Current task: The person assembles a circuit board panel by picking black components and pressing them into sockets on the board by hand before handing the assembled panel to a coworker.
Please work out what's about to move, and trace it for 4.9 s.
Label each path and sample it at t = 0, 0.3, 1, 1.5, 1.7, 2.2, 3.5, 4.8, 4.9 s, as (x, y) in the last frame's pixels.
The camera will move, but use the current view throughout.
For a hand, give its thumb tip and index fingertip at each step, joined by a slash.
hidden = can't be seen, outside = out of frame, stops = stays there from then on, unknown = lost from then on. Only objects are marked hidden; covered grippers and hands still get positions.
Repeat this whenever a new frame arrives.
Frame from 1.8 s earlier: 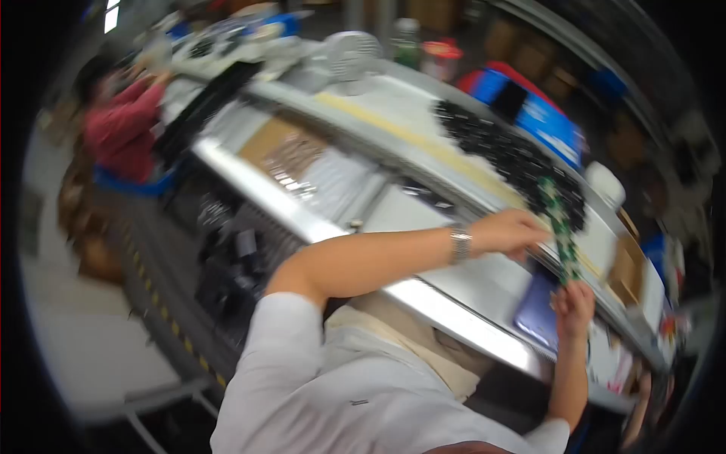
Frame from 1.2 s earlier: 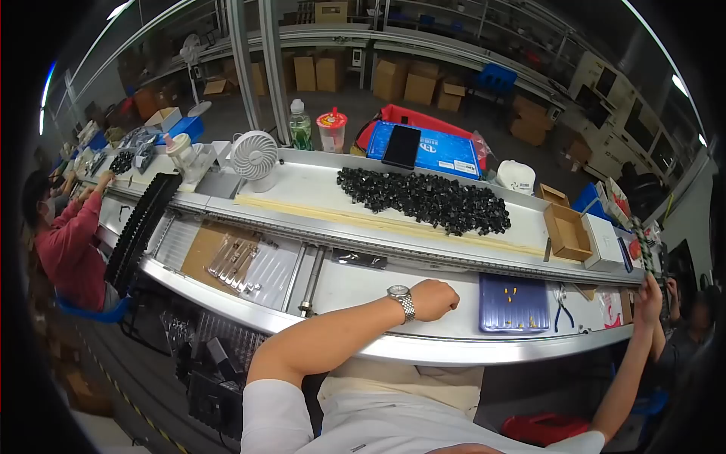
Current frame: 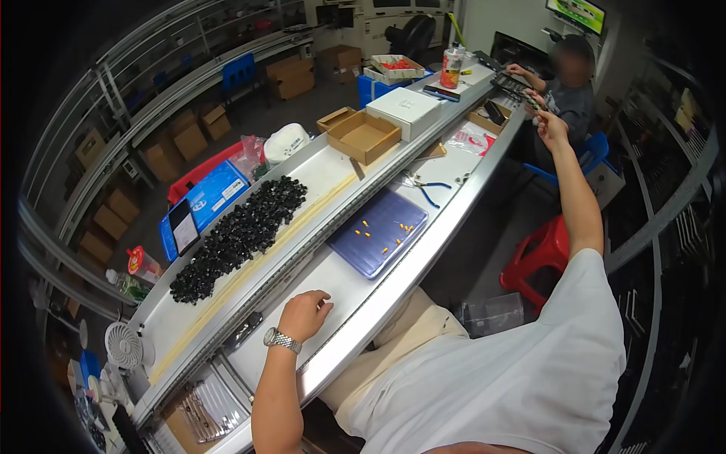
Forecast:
left hand: (329, 307)/(327, 301) (327, 305)/(326, 301) (310, 279)/(306, 287) (301, 277)/(300, 283) (301, 275)/(312, 285) (298, 275)/(309, 287) (307, 287)/(308, 290) (304, 282)/(312, 293) (303, 281)/(311, 293)
right hand: (538, 111)/(533, 108) (534, 101)/(529, 96) (313, 273)/(299, 273) (309, 281)/(296, 282) (307, 281)/(297, 279) (306, 279)/(304, 284) (314, 285)/(313, 291) stops

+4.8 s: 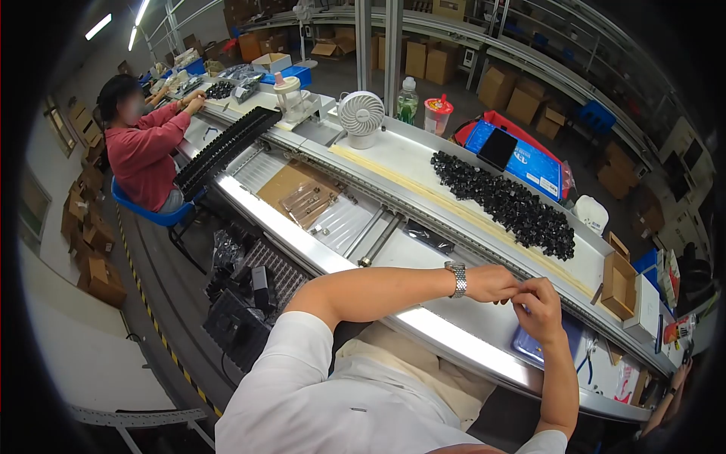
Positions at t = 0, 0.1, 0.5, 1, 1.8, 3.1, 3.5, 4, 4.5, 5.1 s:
left hand: (514, 293)/(502, 302) (515, 292)/(502, 301) (513, 294)/(503, 305) (514, 294)/(503, 305) (514, 293)/(505, 306) (511, 290)/(509, 298) (513, 285)/(511, 293) (510, 283)/(500, 290) (498, 280)/(499, 278) (523, 420)/(533, 417)

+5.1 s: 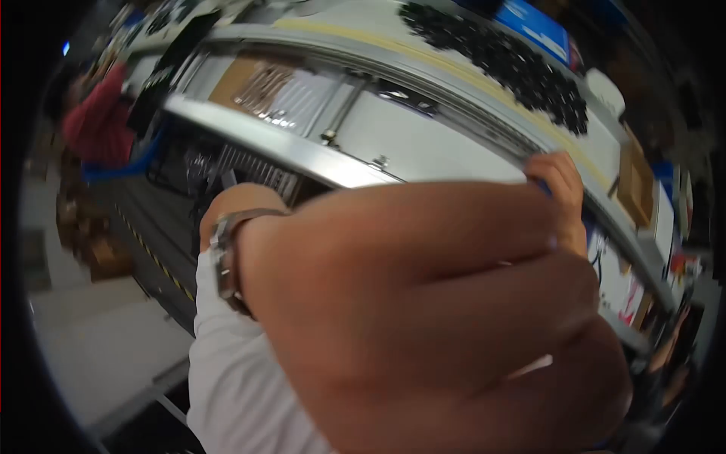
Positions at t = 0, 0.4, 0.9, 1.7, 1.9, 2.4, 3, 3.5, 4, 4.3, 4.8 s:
green circuit board panel: hidden hidden (151, 82) (157, 78) (154, 72) (277, 23) (518, 134) (515, 146) (489, 160) (489, 163) (487, 167)
left hand: (539, 385)/(556, 385) (400, 341)/(393, 333) (180, 76)/(184, 76) (170, 75)/(172, 76) (166, 73)/(168, 73) (261, 68)/(267, 62) (465, 176)/(473, 172) (464, 190)/(469, 184) (459, 94)/(460, 97) (462, 97)/(463, 99) (455, 101)/(455, 104)
right hand: (532, 179)/(529, 175) (525, 171)/(519, 164) (524, 169)/(517, 163) (521, 168)/(514, 162) (520, 168)/(512, 161) (505, 168)/(503, 165) (537, 144)/(526, 145) (528, 151)/(521, 158) (501, 164)/(497, 172) (502, 164)/(497, 171) (500, 174)/(496, 179)

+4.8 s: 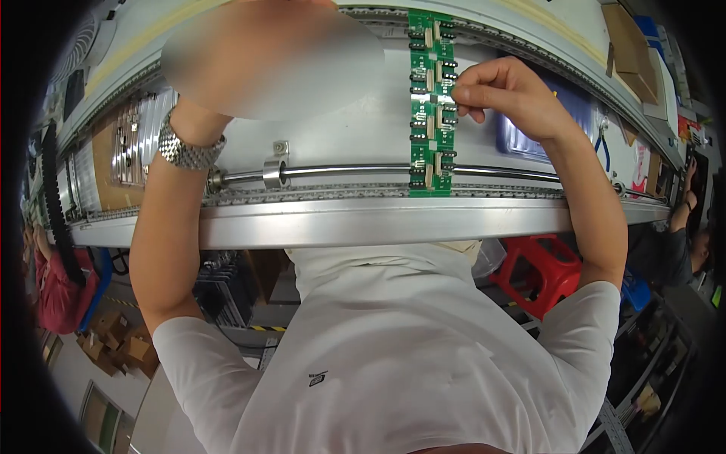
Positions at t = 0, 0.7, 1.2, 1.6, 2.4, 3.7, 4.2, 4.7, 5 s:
small black component: hidden hidden outside (518, 21) (454, 48) stops
small black component: hidden hidden (401, 4) (398, 1) (403, 6) (416, 21) stops
left hand: (326, 21)/(331, 24) outside (390, 0)/outside (421, 16)/(432, 2) (381, 17)/(381, 8) (403, 22)/(414, 18) (406, 22)/(417, 18) (417, 23)/(423, 11) outside
right hand: (458, 100)/(453, 110) (528, 21)/(524, 14) (523, 9)/(520, 2) (528, 28)/(510, 7) (470, 58)/(457, 43) (496, 25)/(490, 11) (504, 25)/(502, 16) (509, 20)/(510, 17) (537, 9)/outside

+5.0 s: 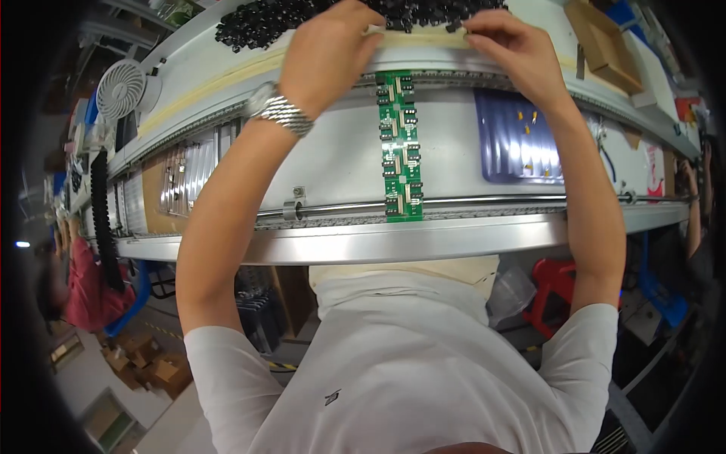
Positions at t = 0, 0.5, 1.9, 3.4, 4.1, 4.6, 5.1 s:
small black component: (465, 27) (468, 50) (410, 133) stops
small black component: hidden (411, 28) (376, 96) (383, 112) stops
small black component: hidden hidden hidden (471, 39) (434, 82) (442, 84) (429, 129)
small black component: hidden hidden hidden hidden (378, 107) (386, 141) (387, 148)
left hand: (380, 38)/(383, 27) (399, 30)/(401, 23) (356, 103)/(360, 96) (365, 26)/(363, 21) (368, 110)/(377, 91) (374, 149)/(382, 137) (377, 157)/(386, 147)
right hand: (469, 39)/(464, 31) (475, 60)/(464, 44) (451, 88)/(445, 82) (483, 46)/(462, 31) (442, 86)/(427, 83) (447, 86)/(436, 76) (443, 110)/(432, 98)

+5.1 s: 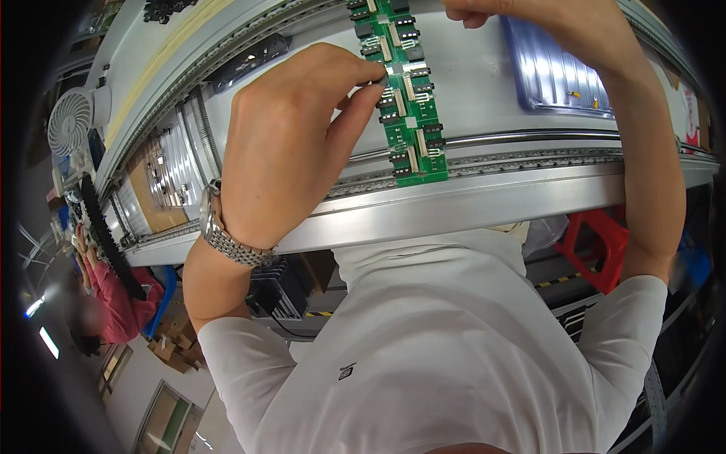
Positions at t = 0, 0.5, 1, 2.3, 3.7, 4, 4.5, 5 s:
small black component: (442, 44) (431, 105) hidden (424, 108) stops
small black component: hidden hidden hidden outside (442, 159) (435, 161) stops
small black component: hidden hidden hidden outside hidden hidden (399, 136) (391, 133)
left hand: (367, 97)/(377, 80) (318, 53)/(315, 37) unknown
right hand: (460, 15)/outside (456, 115)/(441, 107) unknown

